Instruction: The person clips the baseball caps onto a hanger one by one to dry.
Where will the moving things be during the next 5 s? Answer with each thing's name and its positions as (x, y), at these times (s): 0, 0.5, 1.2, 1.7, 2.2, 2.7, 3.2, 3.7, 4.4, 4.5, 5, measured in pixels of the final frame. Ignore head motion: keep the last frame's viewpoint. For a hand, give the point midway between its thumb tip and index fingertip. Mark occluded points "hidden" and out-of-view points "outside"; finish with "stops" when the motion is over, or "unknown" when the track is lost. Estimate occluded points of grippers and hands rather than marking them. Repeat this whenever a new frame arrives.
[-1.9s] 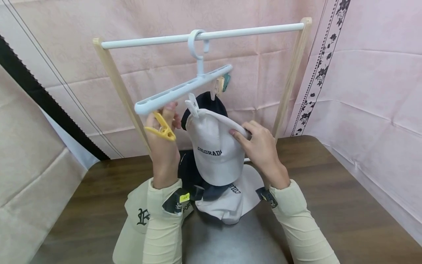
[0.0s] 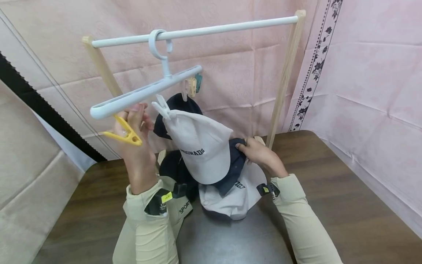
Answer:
light blue clip hanger: (153, 89) (165, 92) (166, 91) (167, 91) (172, 90) (179, 89) (184, 88) (187, 89) stops
navy Colorado cap: (232, 167) (242, 165) (244, 156) (249, 151) (247, 162) (259, 172) (259, 186) (258, 197) (239, 209) (232, 208) (199, 206)
left hand: (140, 104) (157, 107) (162, 111) (158, 111) (165, 112) (176, 115) (185, 117) (191, 116) (193, 117) (192, 117) (190, 119)
right hand: (237, 151) (240, 142) (252, 128) (247, 133) (248, 129) (258, 140) (266, 146) (266, 163) (247, 173) (238, 171) (218, 171)

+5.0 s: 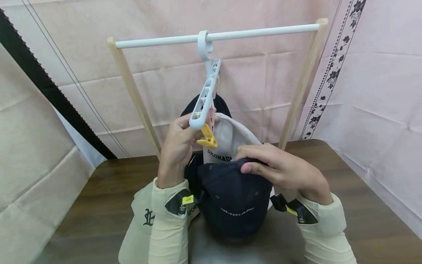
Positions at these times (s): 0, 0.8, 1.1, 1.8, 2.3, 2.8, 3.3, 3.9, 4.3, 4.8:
light blue clip hanger: (208, 89) (209, 90) (209, 90) (210, 90) (209, 90) (211, 91) (209, 90) (220, 90) (230, 90) (242, 85)
black cap with white letter: (218, 106) (218, 106) (218, 106) (218, 106) (218, 106) (218, 106) (218, 106) (218, 106) (218, 106) (209, 129)
navy Colorado cap: (234, 198) (228, 172) (228, 170) (232, 164) (228, 163) (230, 163) (224, 169) (225, 173) (233, 167) (261, 112)
left hand: (208, 118) (207, 118) (208, 116) (211, 115) (209, 114) (211, 115) (208, 118) (221, 118) (226, 118) (199, 107)
right hand: (237, 171) (222, 140) (220, 139) (221, 133) (220, 129) (221, 129) (219, 134) (219, 131) (254, 121) (299, 103)

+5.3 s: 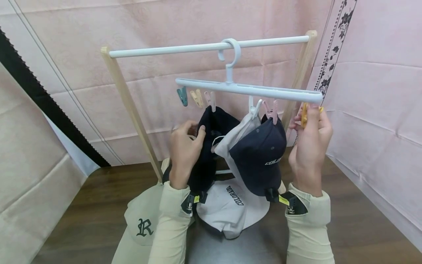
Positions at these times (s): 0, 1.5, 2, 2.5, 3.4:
light blue clip hanger: (243, 90) (225, 88) (203, 88) (211, 90) (213, 92)
white Colorado cap: (232, 139) (232, 139) (222, 138) (207, 115) (207, 115)
black cap with white letter: (210, 139) (208, 150) (199, 151) (216, 154) (221, 156)
left hand: (201, 126) (197, 136) (183, 139) (191, 142) (198, 116)
right hand: (306, 102) (239, 117) (228, 117) (219, 127) (234, 134)

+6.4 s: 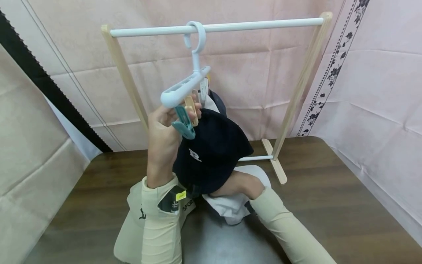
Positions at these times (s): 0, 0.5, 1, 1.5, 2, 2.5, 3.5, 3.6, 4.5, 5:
white Colorado cap: hidden (249, 199) (263, 193) (271, 190) (262, 194) (253, 187) (230, 176) (230, 175) (228, 174) (226, 172)
left hand: (191, 102) (194, 101) (193, 101) (197, 103) (196, 102) (196, 102) (194, 99) (194, 99) (196, 100) (200, 102)

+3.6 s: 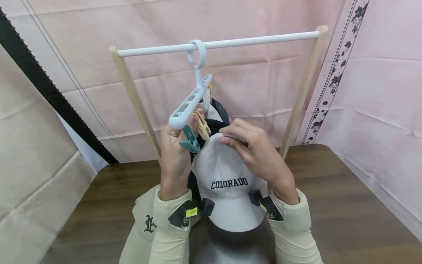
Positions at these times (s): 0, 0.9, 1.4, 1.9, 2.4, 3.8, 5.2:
light blue clip hanger: (193, 99) (196, 97) (198, 98) (202, 97) (203, 97) (224, 91) (223, 91)
white Colorado cap: (229, 181) (230, 179) (228, 176) (228, 174) (218, 170) (253, 153) (253, 153)
khaki cap with black R: (146, 224) (146, 224) (146, 224) (146, 224) (146, 224) (165, 218) (182, 208)
left hand: (196, 110) (198, 110) (201, 112) (204, 116) (207, 122) (168, 176) (179, 190)
right hand: (219, 141) (212, 141) (213, 136) (214, 134) (215, 135) (242, 121) (242, 125)

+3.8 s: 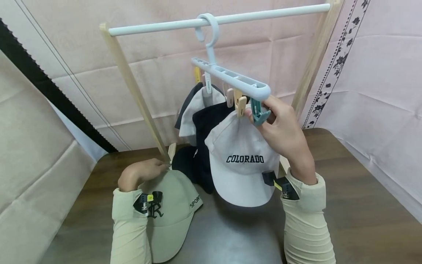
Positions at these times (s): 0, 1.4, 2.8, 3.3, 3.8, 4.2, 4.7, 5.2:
khaki cap with black R: (168, 209) (188, 203) (219, 189) (226, 180) (229, 175) (229, 171) (234, 173) (234, 176)
left hand: (168, 167) (181, 182) (209, 152) (226, 144) (227, 136) (224, 132) (232, 136) (237, 140)
right hand: (246, 108) (246, 112) (241, 116) (245, 121) (254, 105) (255, 108) (253, 120) (248, 116)

